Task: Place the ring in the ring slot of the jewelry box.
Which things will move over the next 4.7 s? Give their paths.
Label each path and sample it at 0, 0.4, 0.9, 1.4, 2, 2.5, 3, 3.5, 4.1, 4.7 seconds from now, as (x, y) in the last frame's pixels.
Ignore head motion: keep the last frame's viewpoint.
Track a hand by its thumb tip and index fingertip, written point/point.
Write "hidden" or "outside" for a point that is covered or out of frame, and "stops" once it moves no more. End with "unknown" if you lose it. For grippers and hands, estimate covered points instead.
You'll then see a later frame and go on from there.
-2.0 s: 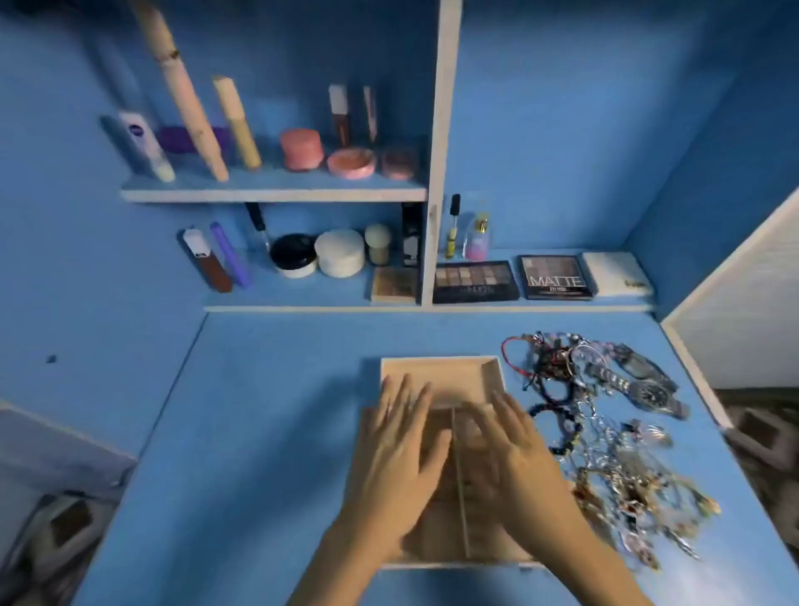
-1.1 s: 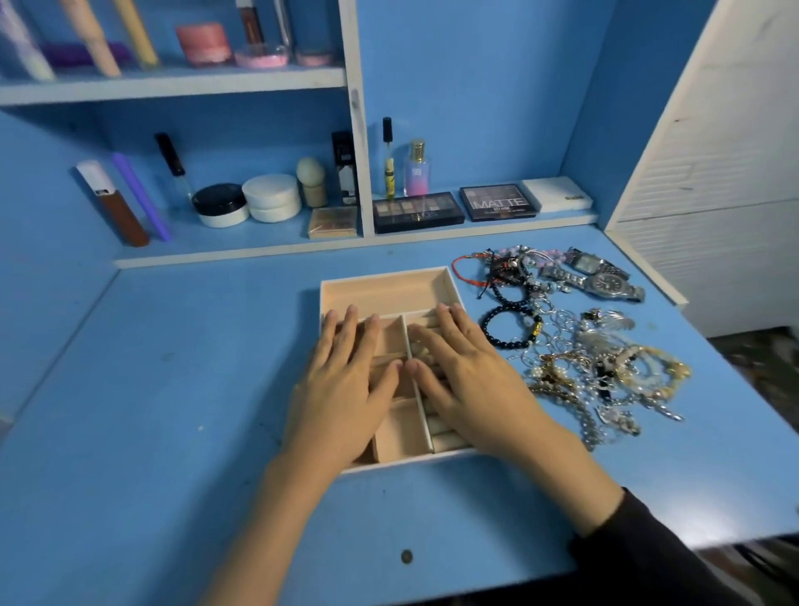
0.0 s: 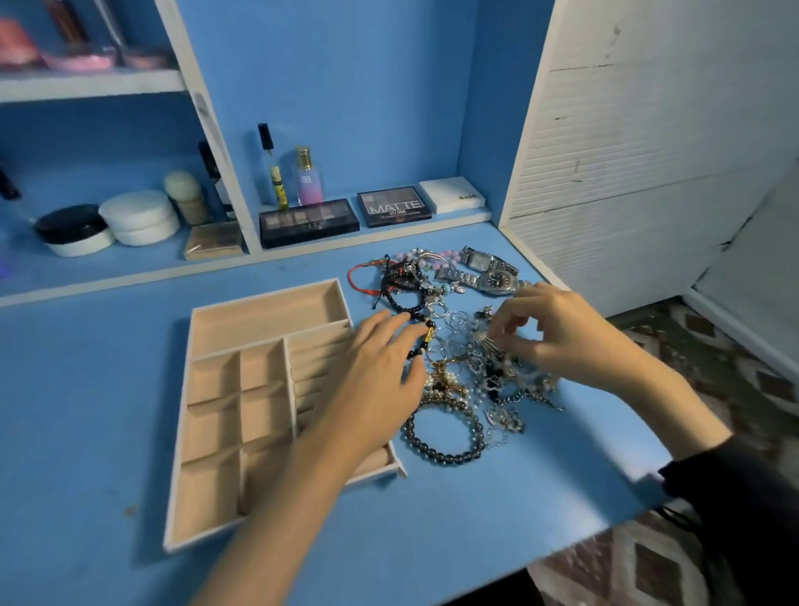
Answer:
ornate silver ring: hidden hidden (460, 321) (460, 321) (460, 321) (434, 315) (443, 273) (440, 272) (329, 306) (328, 311)
silver ring with pale stone: hidden hidden hidden hidden (433, 325) (420, 316) (405, 306) (389, 296) (307, 343) (307, 344)
left hand: (426, 346)/(430, 306) (426, 346)/(431, 312) (426, 346)/(431, 313) (425, 349)/(430, 316) (431, 352)/(444, 317) (429, 347)/(414, 312) (420, 329)/(428, 312) (389, 301)/(394, 300) (300, 330)/(310, 327) (304, 343)/(315, 334)
right hand: (496, 338)/(488, 341) (495, 370)/(487, 368) (485, 398)/(485, 383) (474, 331)/(475, 332) (482, 335)/(476, 338) (426, 309)/(434, 305) (447, 267)/(448, 278) (447, 269)/(446, 275) (339, 299)/(335, 303) (342, 304)/(331, 304)

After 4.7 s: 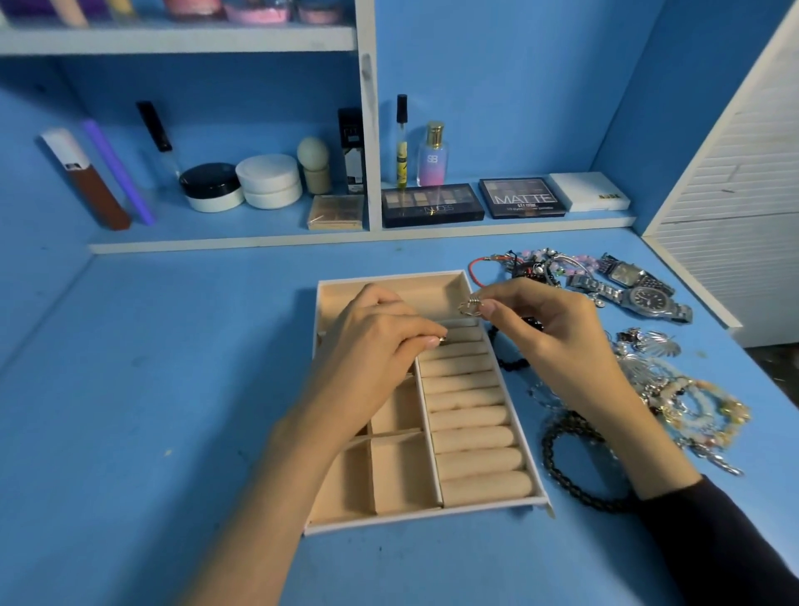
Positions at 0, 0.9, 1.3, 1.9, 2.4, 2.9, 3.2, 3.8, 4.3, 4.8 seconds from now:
ornate silver ring: (469, 307) (458, 334) stops
thin silver ring: hidden hidden hidden hidden hidden hidden (573, 340) (603, 317) (608, 291) (613, 287)
left hand: (437, 337)/(445, 329) (411, 321)/(428, 306) (411, 321)/(428, 303) (410, 321)/(427, 307) (483, 317)/(500, 309) (540, 329)/(561, 326) (535, 328)/(556, 328) (537, 326)/(560, 321) (568, 357)/(589, 340) (565, 342)/(578, 346)
right hand: (483, 302)/(471, 300) (466, 331)/(459, 327) (472, 330)/(459, 317) (468, 335)/(457, 327) (589, 290)/(572, 289) (578, 338)/(575, 337) (576, 337)/(573, 342) (606, 318)/(610, 315) (617, 298)/(614, 288) (621, 297)/(616, 281)

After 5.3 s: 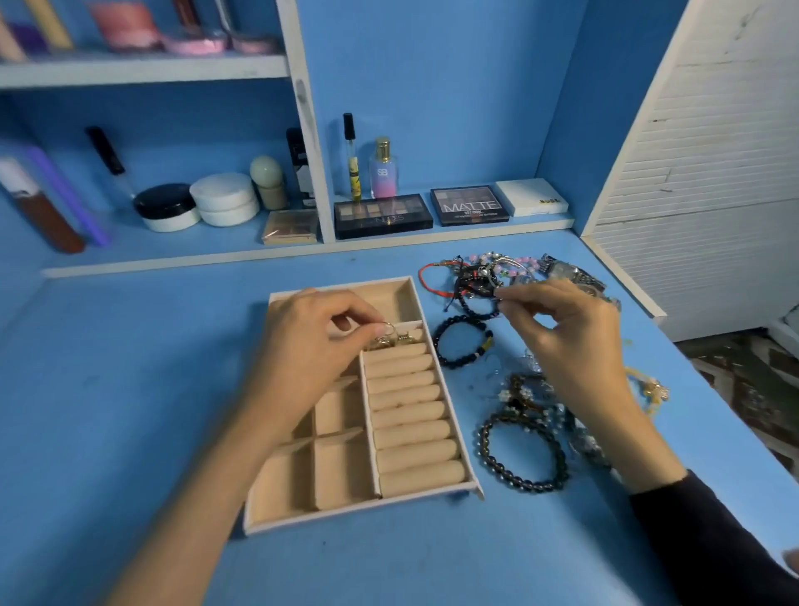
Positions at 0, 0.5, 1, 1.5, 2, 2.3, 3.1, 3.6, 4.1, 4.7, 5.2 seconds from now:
thin silver ring: (494, 295) (406, 333) (405, 343) (404, 357) (402, 371) (404, 372) (404, 372) hidden hidden hidden hidden
thin silver ring: (387, 330) (385, 360) (385, 374) (383, 376) (382, 376) (382, 376) (382, 376) hidden hidden hidden hidden
thin silver ring: hidden hidden hidden hidden hidden hidden hidden hidden (528, 329) (545, 284) (557, 279)
left hand: (386, 327)/(388, 325) (379, 365)/(376, 367) (378, 372)/(386, 373) (375, 373)/(383, 377) (346, 344)/(369, 337) (346, 344)/(369, 337) (353, 344)/(374, 338) (487, 330)/(505, 328) (516, 320)/(530, 323) (504, 316)/(516, 305) (533, 337)/(536, 322)
right hand: (506, 302)/(495, 288) (414, 336)/(407, 331) (413, 346)/(411, 344) (416, 351)/(410, 355) (407, 364)/(407, 372) (415, 360)/(395, 357) (412, 347)/(416, 334) (541, 314)/(540, 313) (524, 326)/(532, 322) (552, 276)/(542, 276) (564, 279)/(553, 273)

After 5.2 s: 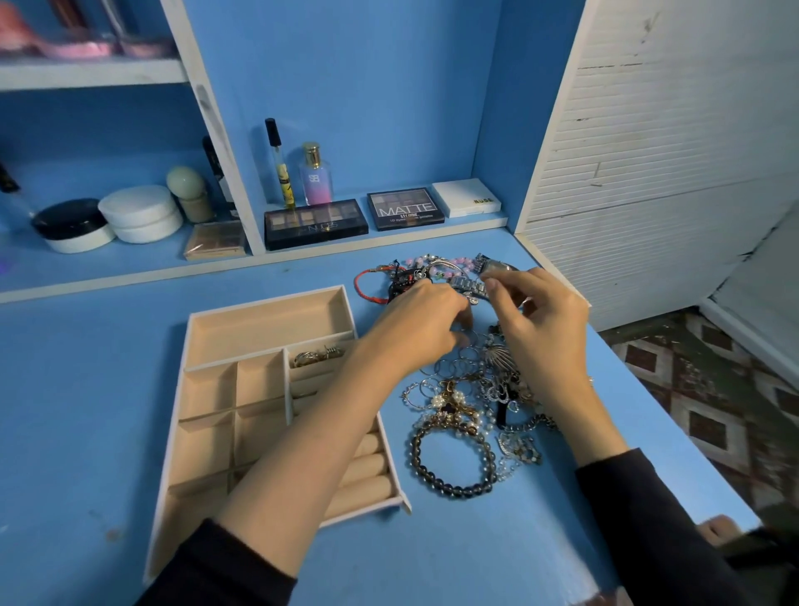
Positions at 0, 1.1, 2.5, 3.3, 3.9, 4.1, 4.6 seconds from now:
thin silver ring: (484, 280) (351, 349) (343, 379) (336, 388) (336, 388) hidden hidden
thin silver ring: (466, 337) (314, 370) (307, 386) (315, 402) (311, 406) hidden hidden
left hand: (469, 338)/(472, 323) (316, 376)/(316, 368) (310, 381)/(309, 373) (314, 412)/(324, 401) (283, 410)/(319, 402) (320, 375)/(352, 362) (419, 329)/(451, 319)
right hand: (491, 279)/(481, 274) (356, 352)/(348, 353) (340, 365)/(350, 372) (353, 344)/(354, 355) (370, 329)/(371, 342) (404, 303)/(400, 314) (477, 331)/(476, 334)

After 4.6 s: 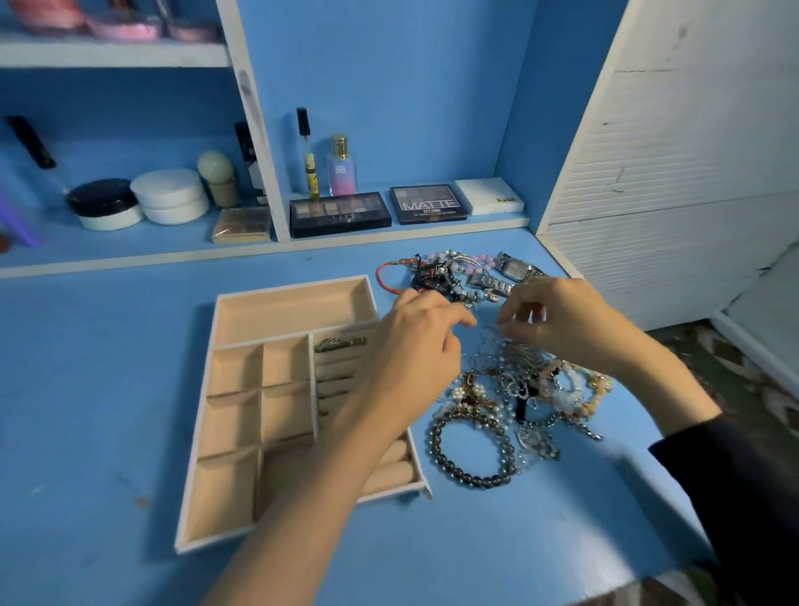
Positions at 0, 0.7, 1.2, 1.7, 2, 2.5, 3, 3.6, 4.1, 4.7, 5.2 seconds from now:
thin silver ring: hidden (488, 327) (492, 309) (504, 292) (501, 293) (504, 292) (464, 291) (379, 330) (380, 330) (386, 330) (371, 371)
thin silver ring: hidden hidden hidden hidden (483, 346) (483, 330) (381, 336) (355, 375) (357, 385) (357, 389) (343, 392)
left hand: (444, 321)/(476, 314) (439, 322)/(469, 317) (438, 320)/(468, 313) (495, 348)/(490, 332) (496, 351)/(493, 340) (472, 333)/(493, 329) (386, 338)/(391, 329) (356, 377)/(354, 374) (354, 381)/(360, 379) (342, 386)/(368, 385) (311, 365)/(350, 359)
right hand: (500, 327)/(498, 329) (487, 323)/(493, 326) (496, 306)/(500, 306) (513, 290)/(506, 273) (510, 292)/(504, 274) (514, 290)/(507, 270) (476, 294)/(463, 281) (391, 334)/(383, 331) (395, 333)/(390, 332) (400, 332)/(393, 332) (385, 364)/(383, 369)

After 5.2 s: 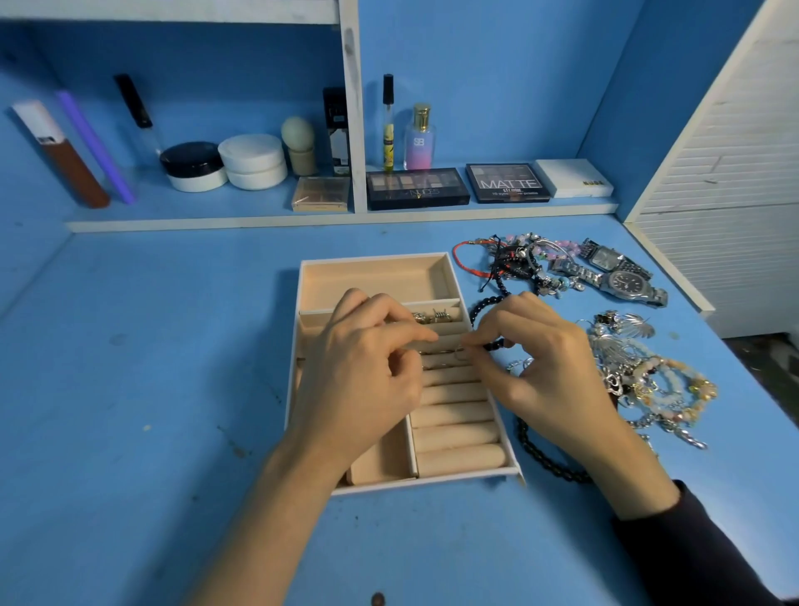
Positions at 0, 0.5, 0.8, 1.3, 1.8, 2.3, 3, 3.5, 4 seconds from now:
thin silver ring: (459, 350) (459, 358) (454, 366) (454, 366) hidden hidden hidden hidden hidden
thin silver ring: hidden hidden hidden hidden hidden hidden (540, 338) (554, 331) (566, 283)
left hand: (405, 337)/(438, 336) (405, 337)/(437, 339) (405, 339)/(437, 339) (403, 336)/(436, 339) (446, 326)/(470, 319) (531, 300)/(554, 293) (519, 303)/(542, 294) (518, 301)/(542, 292) (541, 326)/(546, 312)
right hand: (472, 344)/(470, 349) (479, 351)/(460, 355) (467, 346)/(460, 322) (460, 353)/(453, 320) (543, 284)/(532, 276) (559, 335)/(561, 326) (532, 351)/(533, 326) (543, 345)/(553, 330) (566, 275)/(569, 285)

